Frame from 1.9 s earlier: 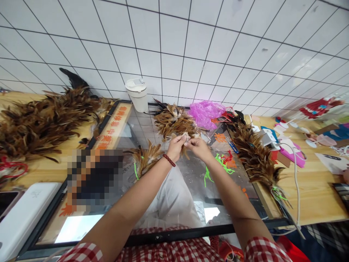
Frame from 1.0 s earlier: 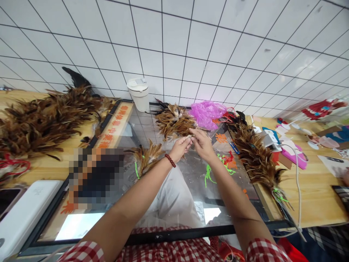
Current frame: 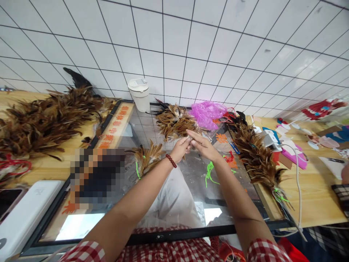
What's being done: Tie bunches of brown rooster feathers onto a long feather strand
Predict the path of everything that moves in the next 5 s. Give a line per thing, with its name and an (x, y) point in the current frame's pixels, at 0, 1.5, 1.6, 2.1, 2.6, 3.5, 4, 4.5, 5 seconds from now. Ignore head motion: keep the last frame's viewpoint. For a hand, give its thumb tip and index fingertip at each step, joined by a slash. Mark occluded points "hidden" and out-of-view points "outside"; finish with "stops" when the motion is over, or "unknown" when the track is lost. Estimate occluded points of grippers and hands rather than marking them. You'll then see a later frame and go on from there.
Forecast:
small brown feather bunch: (185, 148) (193, 151) (193, 152) (185, 148) (184, 148) (189, 148) (186, 147) stops
bundle of neon green cords: (210, 171) (210, 171) (210, 171) (210, 171) (210, 160) (213, 157) (222, 158) (227, 158) (235, 158)
right hand: (192, 142)/(186, 132) (196, 136)/(195, 140) (194, 137)/(195, 142) (209, 160)/(206, 159) (209, 151)/(207, 152) (241, 139)/(237, 133) (229, 151)/(229, 148) unknown

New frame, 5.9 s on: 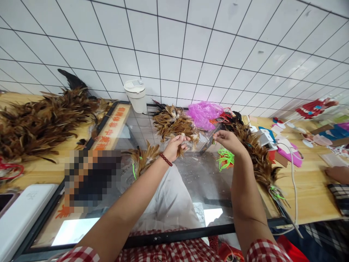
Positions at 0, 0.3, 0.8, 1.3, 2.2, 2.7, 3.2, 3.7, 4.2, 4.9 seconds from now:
small brown feather bunch: (181, 147) (181, 147) (184, 151) (188, 150) (186, 150) (187, 153) (189, 146) (185, 144) (184, 146) (192, 152)
single neon green cord: (213, 140) (207, 135) (197, 149) (195, 144) (195, 144) (196, 149) (192, 140) (185, 137) (186, 138) (193, 145)
left hand: (185, 136)/(184, 141) (186, 137)/(185, 142) (191, 141)/(190, 147) (197, 148)/(193, 153) (194, 146)/(193, 150) (196, 150)/(193, 155) (193, 147)/(190, 150) (188, 137)/(188, 141) (187, 139)/(185, 144) (196, 147)/(191, 152)
right hand: (214, 139)/(214, 140) (208, 138)/(205, 134) (195, 146)/(191, 145) (196, 142)/(193, 145) (191, 142)/(192, 145) (191, 143)/(192, 146) (193, 143)/(191, 146) (189, 142)/(188, 143) (195, 138)/(194, 140) (193, 140)/(192, 143)

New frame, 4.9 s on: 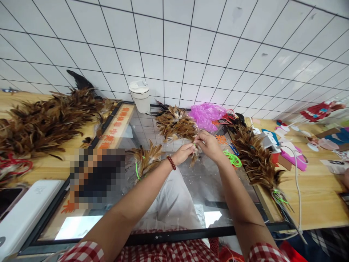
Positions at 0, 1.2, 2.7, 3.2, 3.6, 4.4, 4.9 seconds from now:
small brown feather bunch: (194, 152) (194, 151) (190, 145) (190, 145) (190, 144) (191, 146) (188, 142)
single neon green cord: (195, 146) (193, 142) (189, 141) (190, 141) (190, 140) (193, 144) (188, 143)
left hand: (198, 147)/(194, 152) (195, 143)/(192, 150) (191, 142)/(190, 142) (191, 143)/(191, 142) (190, 141)/(191, 141) (191, 142)/(191, 145) (184, 137)/(183, 140)
right hand: (196, 141)/(195, 143) (195, 141)/(193, 143) (189, 143)/(189, 142) (191, 143)/(190, 144) (191, 142)/(192, 143) (194, 142)/(198, 140) (193, 151)/(195, 147)

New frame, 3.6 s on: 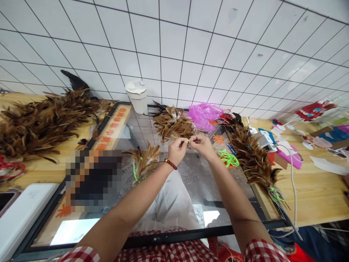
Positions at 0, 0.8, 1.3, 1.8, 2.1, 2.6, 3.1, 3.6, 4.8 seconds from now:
small brown feather bunch: (188, 144) (189, 146) (185, 142) (186, 142) (190, 136) (150, 155) stops
single neon green cord: (188, 140) (191, 144) (185, 143) (188, 145) (192, 142) (145, 165) stops
small brown feather bunch: hidden hidden hidden hidden hidden hidden (190, 137) (182, 140) (177, 139)
left hand: (187, 142)/(189, 141) (189, 143)/(188, 146) (182, 137)/(181, 140) (187, 141)/(188, 143) (185, 140)/(185, 137) unknown
right hand: (189, 143)/(189, 143) (192, 143)/(196, 140) (191, 152)/(193, 147) (187, 146)/(190, 148) (196, 139)/(198, 140) unknown

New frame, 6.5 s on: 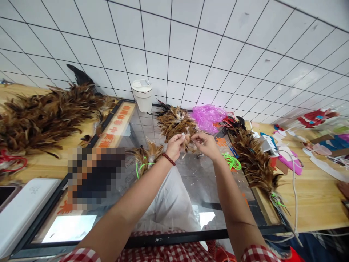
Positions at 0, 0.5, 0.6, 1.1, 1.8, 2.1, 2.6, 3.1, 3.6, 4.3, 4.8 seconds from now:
small brown feather bunch: (184, 143) (186, 141) (186, 141) (188, 142) (192, 147) (193, 148) (189, 148) (189, 148) (184, 142) (182, 143) (186, 147)
left hand: (187, 136)/(184, 136) (190, 137)/(188, 137) (190, 138)/(187, 137) (192, 140)/(189, 139) (195, 145)/(192, 144) (195, 146)/(193, 146) (194, 142)/(191, 143) (194, 141)/(192, 143) (186, 135)/(184, 137) (186, 134)/(184, 138) (191, 139)/(191, 142)
right hand: (194, 142)/(191, 140) (194, 136)/(195, 139) (191, 138)/(193, 140) (192, 138)/(193, 138) (195, 136)/(197, 139) (194, 139)/(193, 136) (192, 140)/(192, 142) (195, 139)/(188, 136) (199, 142)/(201, 144) (195, 144)/(193, 145) (197, 143)/(194, 144)

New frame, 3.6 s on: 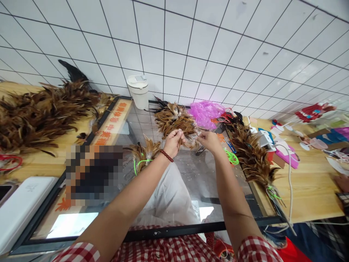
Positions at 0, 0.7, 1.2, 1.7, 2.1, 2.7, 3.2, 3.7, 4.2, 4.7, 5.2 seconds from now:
small brown feather bunch: (182, 138) (179, 139) (184, 144) (185, 145) (185, 144) (186, 145) (186, 144) (181, 140) (181, 139) (182, 139) (179, 137)
left hand: (184, 131)/(182, 134) (183, 130)/(181, 134) (189, 136)/(188, 138) (192, 137)/(190, 139) (190, 135)/(188, 137) (190, 136)/(189, 138) (191, 136)/(190, 139) (185, 131)/(185, 135) (185, 132)/(185, 133) (185, 131)/(185, 134) (180, 128)/(180, 131)
right hand: (197, 138)/(198, 140) (193, 141)/(191, 141) (195, 139)/(191, 141) (194, 134)/(189, 129) (195, 135)/(187, 130) (191, 136)/(184, 131) (195, 134)/(187, 129) (193, 150)/(188, 148) (190, 138)/(192, 141) (190, 142)/(192, 144) (199, 143)/(196, 143)

